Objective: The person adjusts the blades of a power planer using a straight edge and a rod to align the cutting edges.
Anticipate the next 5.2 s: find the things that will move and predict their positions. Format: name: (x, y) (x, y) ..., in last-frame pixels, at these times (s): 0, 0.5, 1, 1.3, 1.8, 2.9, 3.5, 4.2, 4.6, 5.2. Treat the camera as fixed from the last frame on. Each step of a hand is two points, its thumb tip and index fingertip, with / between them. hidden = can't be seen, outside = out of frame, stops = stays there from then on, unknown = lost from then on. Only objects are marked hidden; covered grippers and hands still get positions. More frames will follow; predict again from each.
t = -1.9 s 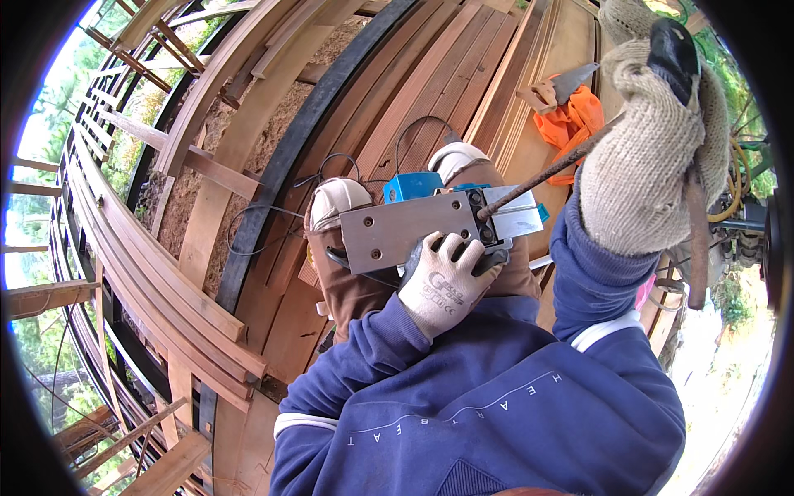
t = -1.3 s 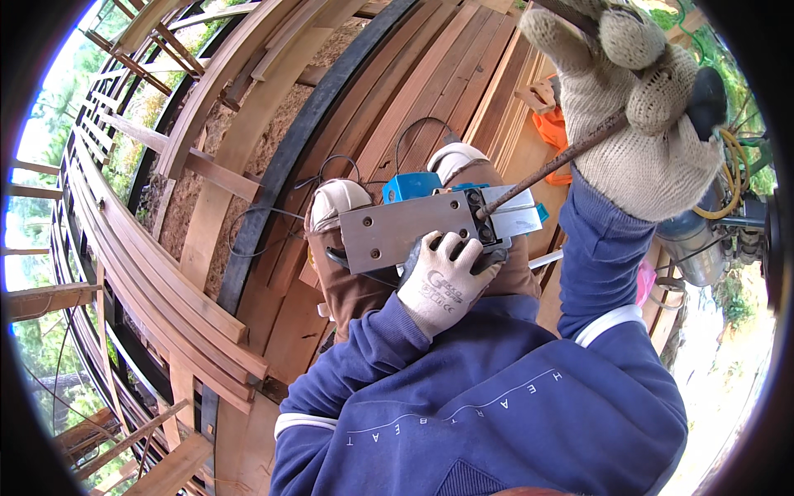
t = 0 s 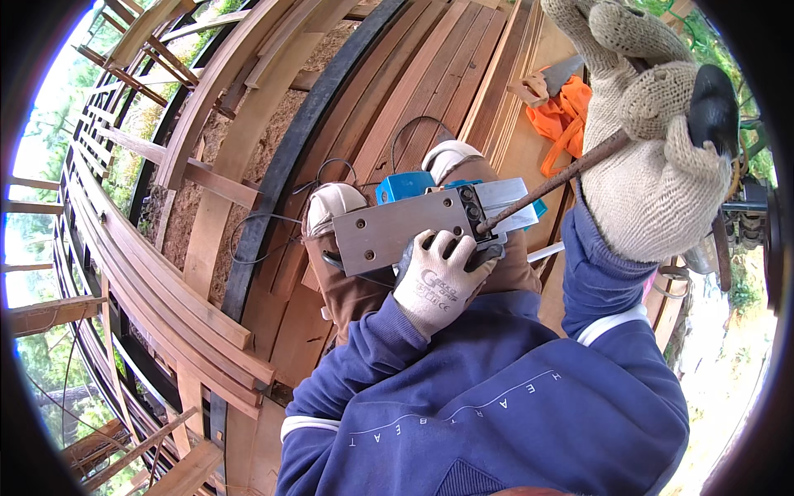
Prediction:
blue power planer with metal sole: (424, 222) (419, 223) (428, 219) (431, 215) (430, 215) (427, 215) (427, 205) stops
rusty T-handle wrench rod: (571, 172) (578, 166) (645, 165) (607, 206) (558, 234) (550, 254) hidden hidden hidden hidden
steel try square with teal handle: (540, 207) (540, 207) (540, 207) (540, 207) (540, 207) (539, 214) (506, 142) (477, 157) (472, 156) (470, 156)
left hand: (477, 280)/(492, 262) (478, 278)/(492, 262) (474, 278)/(488, 259) (472, 275)/(487, 254) (472, 278)/(483, 258) (473, 271)/(486, 251) (467, 265)/(478, 241) stops
right hand: (613, 114)/(638, 103) (612, 118)/(598, 67) (714, 95)/(682, 60) (588, 132)/(596, 134) (562, 190)/(570, 188) (546, 203)/(547, 189) (502, 107)/(498, 89) (464, 116)/(454, 109) (455, 124)/(447, 111) (455, 119)/(445, 113)

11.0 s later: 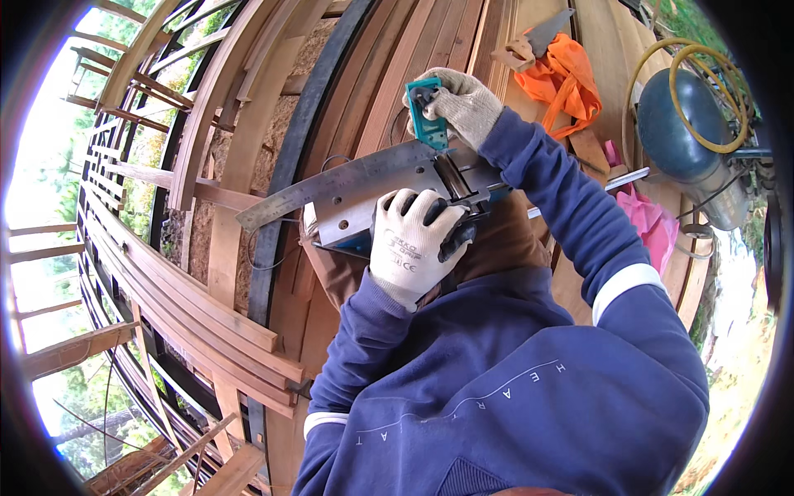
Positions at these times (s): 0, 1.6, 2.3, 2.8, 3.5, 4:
blue power planer with metal sole: (407, 185) (420, 200) stops
left hand: (456, 243)/(461, 213) (389, 154)/(378, 151) stops
right hand: (426, 100)/(413, 95) (467, 219)/(465, 169) (466, 229)/(464, 183) (468, 230)/(461, 188) stops

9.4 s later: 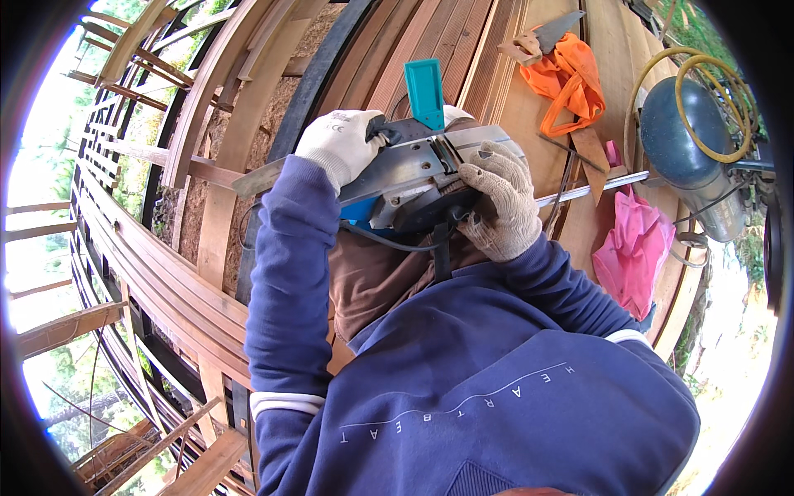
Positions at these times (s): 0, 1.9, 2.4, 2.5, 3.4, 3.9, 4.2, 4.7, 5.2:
steel try square with teal handle: (427, 117) (450, 142) (450, 142) (444, 134) (425, 113) stops
left hand: (385, 135)/(377, 127) (396, 174)/(392, 152) (397, 174)/(395, 151) (394, 162)/(387, 142) (386, 131)/(376, 128) stops

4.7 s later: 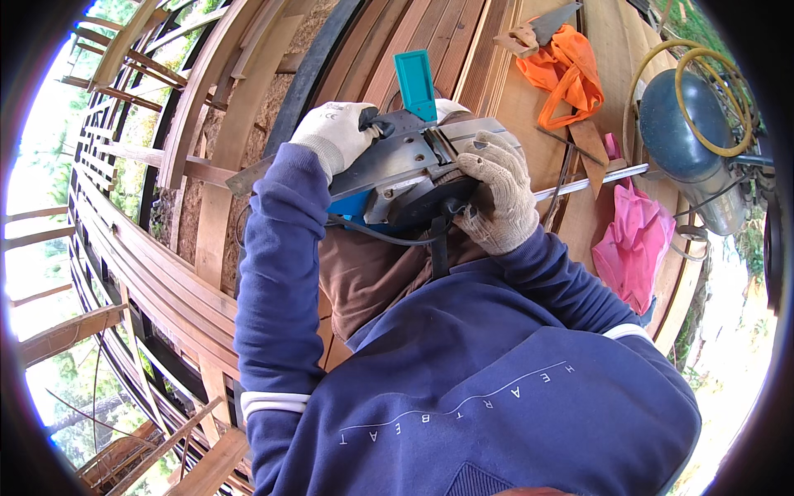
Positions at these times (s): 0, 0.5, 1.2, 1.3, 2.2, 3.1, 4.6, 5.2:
steel try square with teal handle: (418, 108) (417, 105) (416, 101) (421, 100) (444, 132) (445, 134) (419, 105) (419, 106)
right hand: (456, 202)/(467, 160) (457, 202)/(466, 160) (456, 202)/(478, 146) (457, 203)/(482, 147) (459, 199)/(488, 139) (456, 204)/(486, 141) stops

